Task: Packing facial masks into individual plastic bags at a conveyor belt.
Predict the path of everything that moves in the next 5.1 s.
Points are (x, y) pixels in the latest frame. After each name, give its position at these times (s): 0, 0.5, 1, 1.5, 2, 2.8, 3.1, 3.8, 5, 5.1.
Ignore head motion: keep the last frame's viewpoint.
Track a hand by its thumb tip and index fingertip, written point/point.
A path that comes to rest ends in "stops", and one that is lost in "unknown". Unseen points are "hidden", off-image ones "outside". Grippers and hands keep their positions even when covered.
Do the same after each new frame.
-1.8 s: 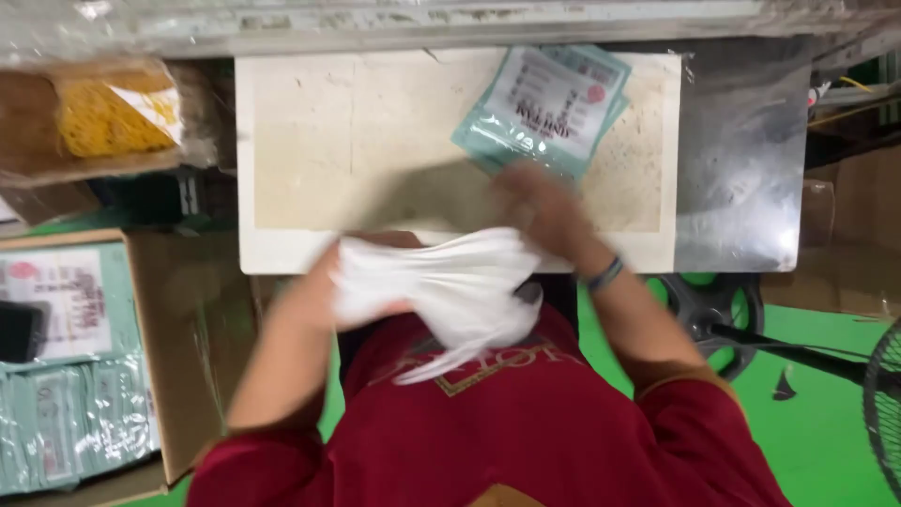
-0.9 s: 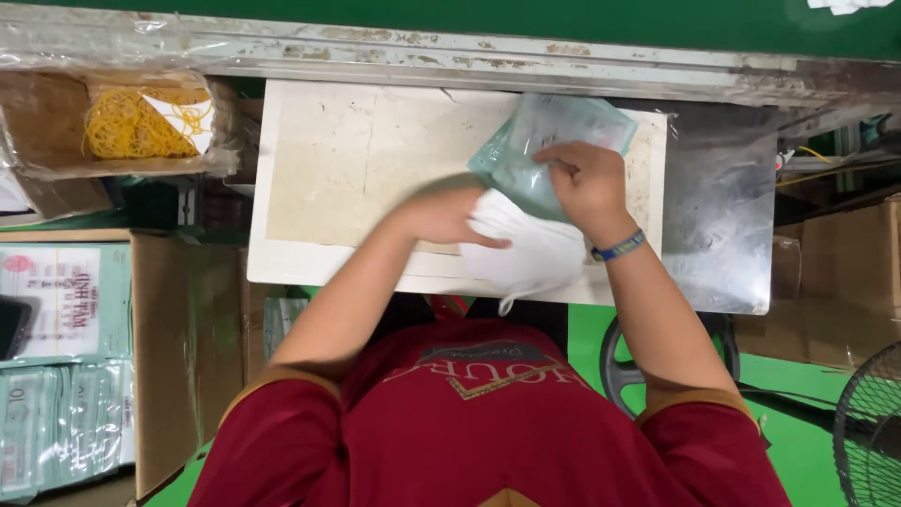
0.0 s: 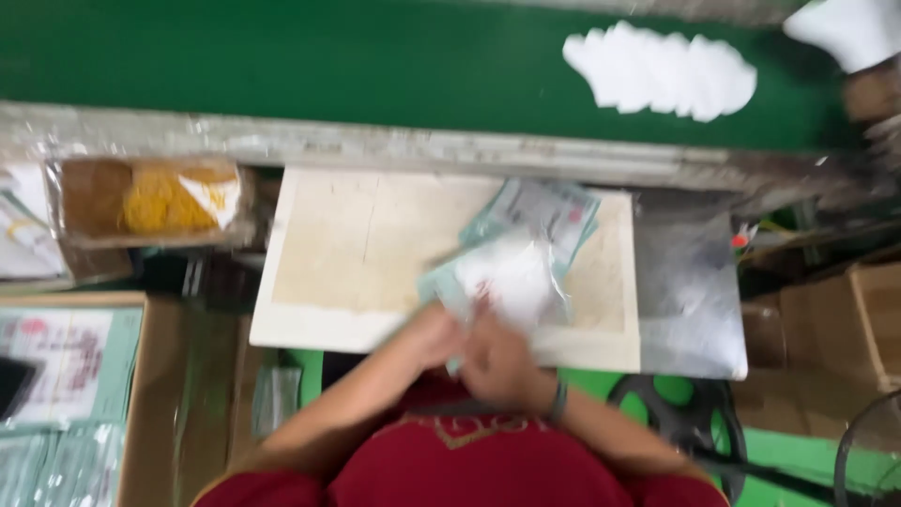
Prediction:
stack of white face masks: (507, 279) (529, 349) (513, 353) (480, 319) hidden hidden hidden hidden hidden hidden
teal printed plastic bag: (498, 284) (528, 338) (518, 347) (476, 311) hidden hidden hidden hidden hidden hidden
stack of white face masks: (655, 73) (655, 73) (655, 73) (655, 73) (642, 55) (543, 45) (503, 152) (416, 272) (441, 315) (453, 292)
left hand: (474, 305)/(492, 275) (505, 320)/(507, 298) (505, 331)/(488, 329) (428, 307)/(417, 312) (189, 154)/(182, 141) (521, 75)/(481, 29) (477, 206)/(479, 117) (429, 321)/(408, 237) (430, 341)/(417, 292) (408, 386)/(412, 275)
right hand: (480, 325)/(480, 318) (526, 323)/(524, 311) (545, 314)/(546, 315) (540, 272)/(542, 268) (634, 83)/(665, 87) (545, 79)/(560, 68) (510, 175)/(518, 141) (442, 304)/(445, 251) (440, 319)/(434, 283) (438, 339)/(430, 298)

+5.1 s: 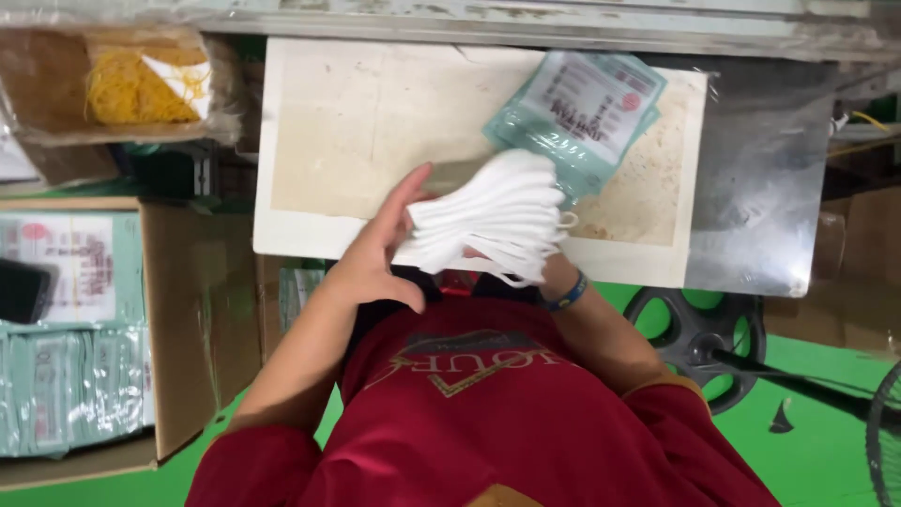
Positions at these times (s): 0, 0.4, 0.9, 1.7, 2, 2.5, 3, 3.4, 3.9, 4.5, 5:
stack of white face masks: (490, 218) (480, 239) (518, 189) (489, 281) (497, 247) (532, 235) (490, 167) (521, 162) (542, 268) (521, 266) hidden
teal printed plastic bag: (580, 117) (580, 117) (580, 117) (580, 117) (589, 118) (600, 120) (603, 138) (534, 157) (542, 251) (533, 249) hidden
left hand: (433, 316)/(436, 190) (435, 256)/(441, 221) (472, 226)/(434, 146) (459, 285)/(463, 250) (482, 239)/(493, 196) (532, 233)/(548, 152) (499, 173)/(499, 147) (497, 182)/(511, 167) (506, 233)/(502, 213) (509, 215)/(491, 211) (112, 30)/(88, 3)
right hand: (465, 261)/(456, 215) (501, 283)/(483, 231) (501, 219)/(519, 175) (516, 215)/(518, 203) (567, 165)/(567, 157) (565, 144)/(548, 118) (511, 181)/(508, 144) (507, 211)/(514, 152) (539, 229)/(536, 213) (579, 213)/(578, 206) (735, 247)/(742, 216)

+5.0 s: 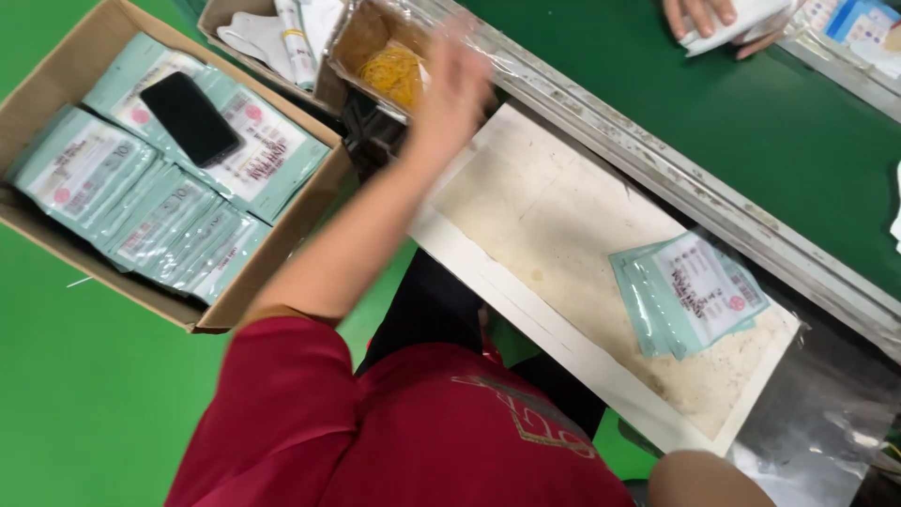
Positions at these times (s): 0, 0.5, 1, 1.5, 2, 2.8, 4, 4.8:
stack of white face masks: (895, 208) (895, 208) (895, 208) (869, 215) (786, 185) (586, 283) (584, 379) (622, 329)
teal printed plastic bag: (697, 292) (697, 292) (697, 292) (697, 292) (697, 292) (697, 292) (708, 326) (728, 352)
left hand: (467, 65)/(460, 43) (518, 222)/(518, 188) (517, 243)/(527, 220) (579, 240)/(587, 216) (804, 194)/(755, 152) (570, 308)/(599, 219) (583, 363)/(617, 334) (621, 331)/(632, 317)

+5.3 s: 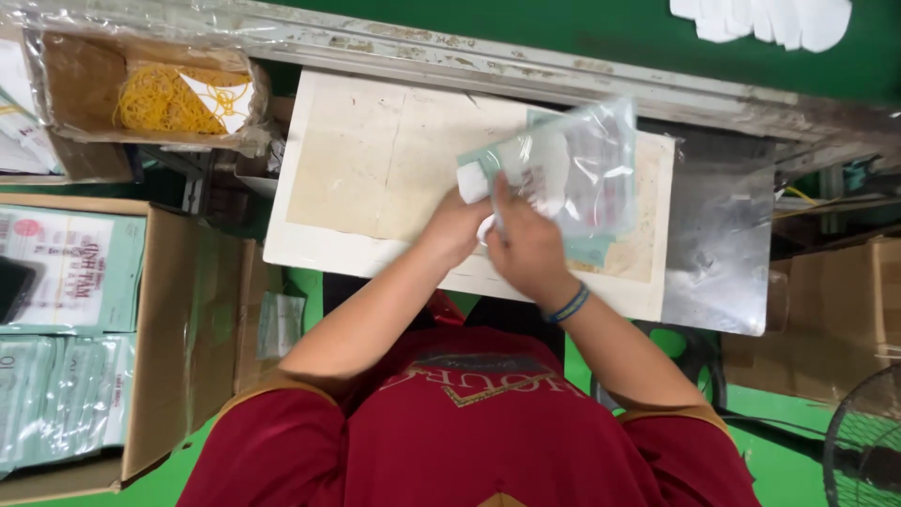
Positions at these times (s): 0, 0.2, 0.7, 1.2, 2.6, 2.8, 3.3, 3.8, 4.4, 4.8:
stack of white face masks: (518, 183) (527, 199) (554, 283) (504, 297) hidden hidden hidden hidden hidden hidden
teal printed plastic bag: (556, 172) (515, 198) (563, 257) (523, 279) hidden hidden hidden hidden hidden hidden
stack of white face masks: (760, 20) (760, 20) (760, 20) (760, 20) outside (581, 7) (454, 209) (468, 243) (467, 326) (547, 283)
left hand: (503, 200)/(510, 184) (502, 228)/(520, 210) (535, 239)/(535, 206) (479, 237)/(480, 229) outside (572, 50)/outside (456, 242)/(427, 136) (457, 248)/(456, 195) (440, 289)/(455, 257) (503, 282)/(536, 219)
right hand: (500, 223)/(509, 172) (522, 243)/(534, 189) (553, 245)/(553, 232) (567, 234)/(565, 229) (623, 0)/outside (635, 42)/(633, 10) (461, 233)/(462, 183) (473, 230)/(469, 196) (546, 235)/(535, 226) (553, 217)/(553, 212)

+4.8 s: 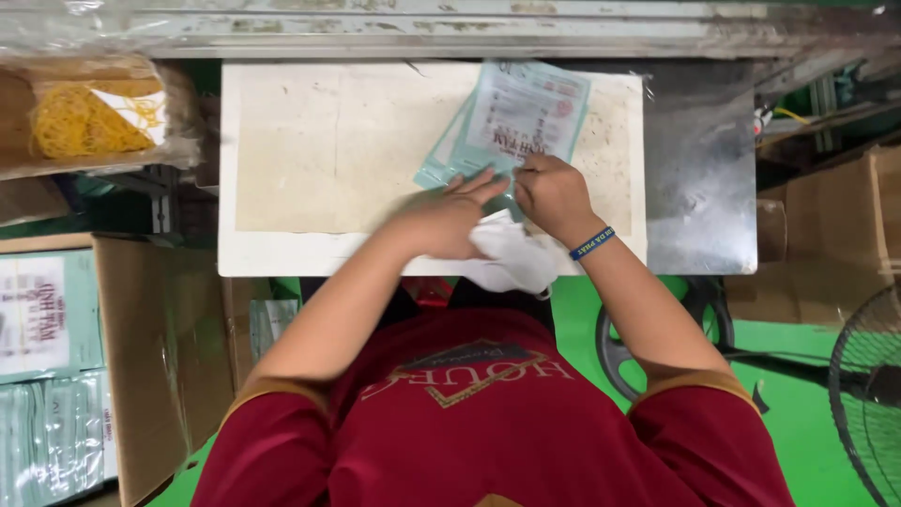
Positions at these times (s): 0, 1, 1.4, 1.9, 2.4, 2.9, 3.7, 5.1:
stack of white face masks: (515, 256) (479, 182) (480, 142) (507, 240) (498, 263) (513, 268) hidden hidden
teal printed plastic bag: (524, 127) (530, 138) (532, 145) (477, 242) (469, 256) (472, 279) hidden hidden
left hand: (473, 261)/(498, 190) (469, 190)/(472, 151) (465, 168)/(463, 155) (478, 248)/(500, 234) (477, 232)/(469, 208) (466, 225)/(456, 223) (367, 171)/(352, 150) (404, 173)/(407, 156)
right hand: (519, 183)/(518, 178) (528, 150)/(512, 145) (465, 179)/(472, 130) (477, 240)/(468, 174) (497, 222)/(498, 211) (538, 203)/(543, 198) (569, 176)/(595, 155) (520, 207)/(557, 182)

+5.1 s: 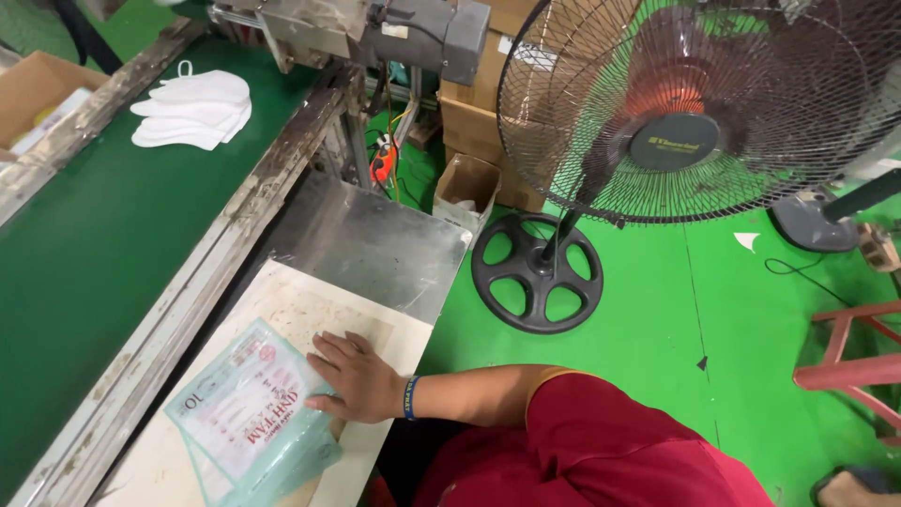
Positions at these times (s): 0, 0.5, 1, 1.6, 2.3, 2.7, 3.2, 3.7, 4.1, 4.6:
stack of white face masks: (194, 110) (194, 110) (104, 211) outside outside outside outside (324, 483) (338, 464) outside
teal printed plastic bag: (251, 413) (251, 413) (251, 413) (251, 413) (251, 413) (251, 413) (251, 413) (216, 399) (213, 400) (237, 435)
left hand: (249, 482)/(232, 472) outside outside (38, 349)/outside outside outside outside (334, 476)/(278, 432) (344, 446)/(301, 417) (238, 488)/(222, 466)
right hand: (315, 404)/(315, 355) (299, 370)/(286, 327) (141, 201)/(158, 171) (70, 335)/(69, 319) outside/(159, 500) outside outside (287, 399)/(284, 395) (256, 386)/(241, 388) (238, 419)/(216, 436)

